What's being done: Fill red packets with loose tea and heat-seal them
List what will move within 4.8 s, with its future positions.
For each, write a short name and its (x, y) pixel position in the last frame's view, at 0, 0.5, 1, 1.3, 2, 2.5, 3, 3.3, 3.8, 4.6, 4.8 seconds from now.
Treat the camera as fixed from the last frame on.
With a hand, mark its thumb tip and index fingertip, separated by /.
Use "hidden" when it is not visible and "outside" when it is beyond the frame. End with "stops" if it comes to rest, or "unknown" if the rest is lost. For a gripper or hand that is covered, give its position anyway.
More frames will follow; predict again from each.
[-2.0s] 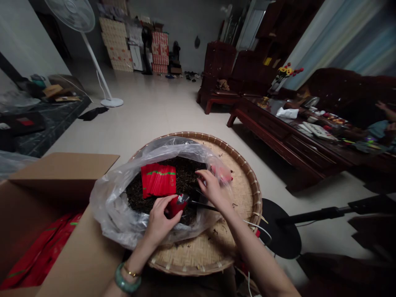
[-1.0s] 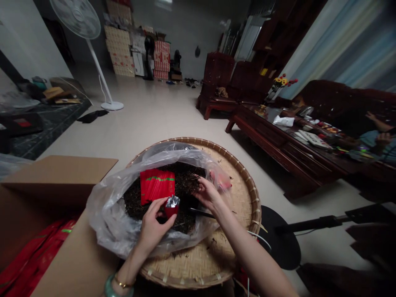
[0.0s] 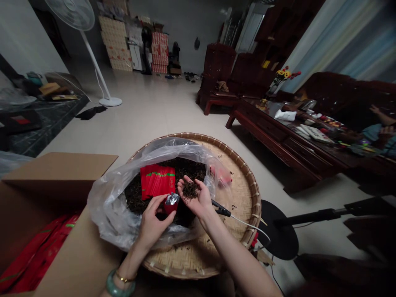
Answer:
right hand: (193, 180)/(187, 177) (196, 181)/(190, 180) (197, 185)/(191, 183) (202, 180)/(192, 179) (186, 206)/(176, 195) (185, 207)/(176, 194) (174, 211)/(169, 198) (180, 206)/(175, 205) (180, 202)/(171, 193) (177, 194)/(172, 191) (181, 190)/(174, 192)

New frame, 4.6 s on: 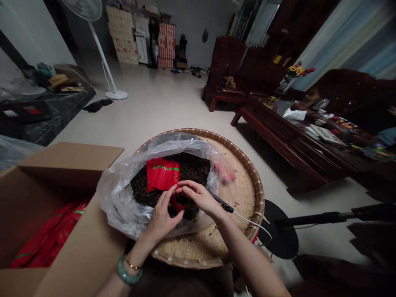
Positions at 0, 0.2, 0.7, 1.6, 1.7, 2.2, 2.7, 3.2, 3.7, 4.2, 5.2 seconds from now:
red foil tea packet: (178, 201) (178, 202) (179, 203) (179, 203) (179, 203) (179, 204) (179, 205) (182, 212) (188, 206) (185, 216) (180, 208)
black handheld heat sealer: (220, 202) (220, 202) (220, 202) (220, 202) (220, 202) (220, 202) (220, 202) (220, 202) (220, 202) (220, 202) (205, 196)
left hand: (180, 207)/(176, 187) (180, 207)/(174, 185) (181, 207)/(178, 188) (181, 208)/(171, 184) (181, 208)/(172, 184) (181, 209)/(173, 186) (181, 208)/(174, 187) (184, 213)/(178, 183) (191, 211)/(191, 203) (193, 213)/(191, 209) (189, 205)/(186, 203)
right hand: (182, 187)/(177, 184) (186, 184)/(180, 185) (184, 195)/(180, 190) (187, 198)/(179, 191) (188, 199)/(181, 190) (184, 203)/(179, 197) (183, 202)/(181, 204) (187, 208)/(179, 196) (187, 188)/(189, 186) (179, 195)/(189, 203) (209, 203)/(208, 190)

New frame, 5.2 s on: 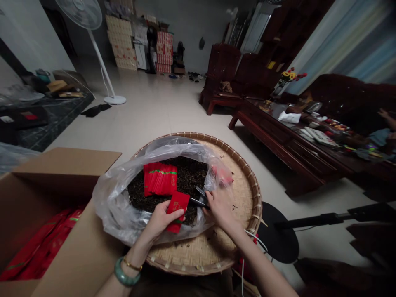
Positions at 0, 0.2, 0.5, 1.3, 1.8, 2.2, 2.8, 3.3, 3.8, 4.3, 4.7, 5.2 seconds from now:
red foil tea packet: (177, 212) (176, 211) (176, 213) (178, 213) (179, 215) (180, 212) (182, 222) (18, 208) hidden hidden hidden hidden
red foil tea packet: hidden hidden hidden hidden hidden hidden hidden hidden hidden hidden (169, 184) (184, 194)
black handheld heat sealer: (202, 200) (204, 196) (195, 199) (194, 195) (193, 199) (207, 193) (215, 205) (215, 205) (201, 199) (204, 189) (198, 175) (193, 170)
left hand: (186, 210)/(183, 207) (184, 209)/(182, 207) (186, 211)/(183, 208) (188, 211)/(184, 210) (190, 212)/(185, 211) (189, 212)/(184, 211) (193, 223)/(188, 220) (128, 201)/(128, 178) (169, 189)/(174, 181) (171, 176)/(175, 164) (167, 174)/(171, 170) (178, 194)/(172, 194)
right hand: (207, 207)/(206, 194) (207, 202)/(205, 193) (199, 208)/(194, 196) (196, 201)/(191, 195) (195, 203)/(190, 200) (208, 199)/(205, 192) (185, 198)/(189, 207) (201, 186)/(194, 191) (201, 205)/(201, 186) (210, 196)/(206, 179) (202, 181)/(195, 166) (193, 197)/(194, 186)

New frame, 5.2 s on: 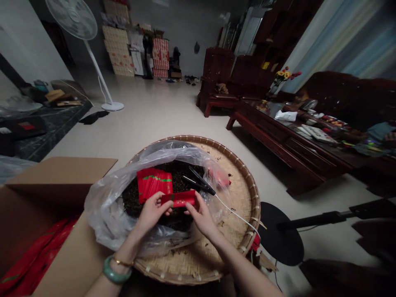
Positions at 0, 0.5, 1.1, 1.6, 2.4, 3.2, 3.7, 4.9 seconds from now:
red foil tea packet: (179, 200) (202, 200) (190, 185) (180, 215) (176, 215) (179, 208) (176, 213) (173, 218)
stack of empty red packets: (155, 184) (155, 184) (148, 178) (147, 177) (151, 181) stops
left hand: (172, 200)/(166, 200) (174, 203)/(178, 195) (157, 195)/(162, 186) (161, 192)/(164, 179) (178, 211)/(181, 213) (173, 211)/(174, 206) (169, 207)/(175, 206) (164, 206)/(168, 204)
right hand: (188, 203)/(189, 191) (212, 201)/(210, 200) (203, 184)/(201, 185) (195, 210)/(191, 209) (187, 206)/(181, 200) (187, 211)/(183, 210) (186, 216)/(179, 213) (180, 215)/(171, 217)

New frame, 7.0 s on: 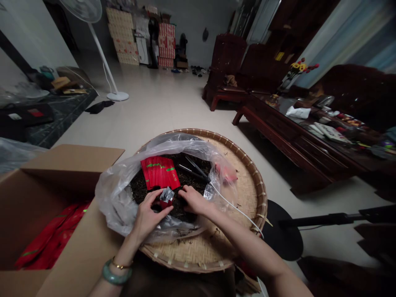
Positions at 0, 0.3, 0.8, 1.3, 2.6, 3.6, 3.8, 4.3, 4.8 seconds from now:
red foil tea packet: (165, 199) (165, 199) (168, 199) (170, 201) (177, 200) (174, 201) stops
left hand: (170, 204)/(165, 190) (170, 204)/(164, 190) (172, 204)/(168, 190) (174, 205)/(170, 191) (182, 204)/(179, 189) (177, 204)/(177, 187) (177, 205)/(179, 187) (174, 205)/(174, 186) (175, 204)/(173, 185)
right hand: (186, 208)/(179, 198) (187, 200)/(184, 191) (197, 183)/(190, 184) (195, 185)/(191, 184) (205, 182)/(185, 178) (186, 199)/(180, 188) (183, 202)/(177, 194) (183, 197)/(179, 197) (182, 200)/(177, 194)

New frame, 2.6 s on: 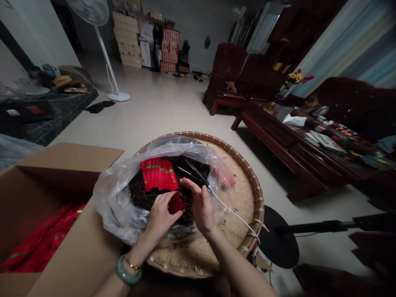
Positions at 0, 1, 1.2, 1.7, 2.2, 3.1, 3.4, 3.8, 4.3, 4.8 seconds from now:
black handheld heat sealer: (193, 172) (193, 172) (193, 172) (193, 172) (193, 172) (193, 172) (193, 172) (193, 172) (189, 168) (193, 180)
left hand: (180, 207)/(177, 192) (176, 206)/(176, 190) (175, 208)/(178, 189) (173, 207)/(173, 188) (173, 207)/(172, 187) (177, 213)/(175, 203) (182, 218)/(179, 212) (179, 221)/(178, 209) (184, 206)/(179, 200) (181, 204)/(176, 198)
right hand: (204, 185)/(185, 181) (185, 202)/(180, 190) (182, 204)/(176, 197) (182, 200)/(177, 199) (181, 203)/(176, 196) (186, 197)/(183, 193) (179, 190)/(184, 197) (182, 186)/(189, 196) (191, 177)/(193, 166) (195, 191)/(192, 178)

